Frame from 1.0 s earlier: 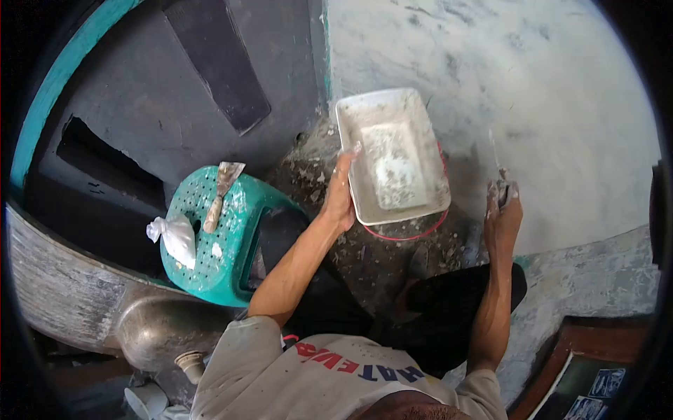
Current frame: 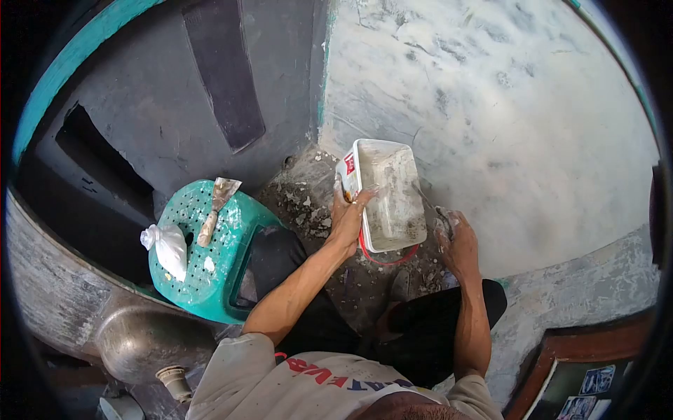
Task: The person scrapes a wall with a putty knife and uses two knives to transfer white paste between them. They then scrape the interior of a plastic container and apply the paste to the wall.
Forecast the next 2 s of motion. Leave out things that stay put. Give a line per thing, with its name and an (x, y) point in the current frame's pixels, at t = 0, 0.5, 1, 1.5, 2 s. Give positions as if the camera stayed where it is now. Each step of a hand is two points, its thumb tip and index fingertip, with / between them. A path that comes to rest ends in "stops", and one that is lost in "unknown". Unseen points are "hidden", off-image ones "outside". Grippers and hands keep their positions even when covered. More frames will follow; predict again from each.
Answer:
white plastic container with red handle: (385, 195) (384, 195) (369, 213) (372, 264) (379, 266)
dark-handled putty knife: (437, 214) (441, 203) (483, 198) (447, 233) (458, 228)
left hand: (375, 191)/(356, 178) (369, 189)/(350, 174) (381, 243)/(381, 189) (380, 285)/(387, 245) (387, 290)/(395, 253)
right hand: (442, 229)/(449, 211) (443, 224)/(450, 204) (486, 219)/(488, 207) (454, 242)/(457, 237) (463, 241)/(463, 231)

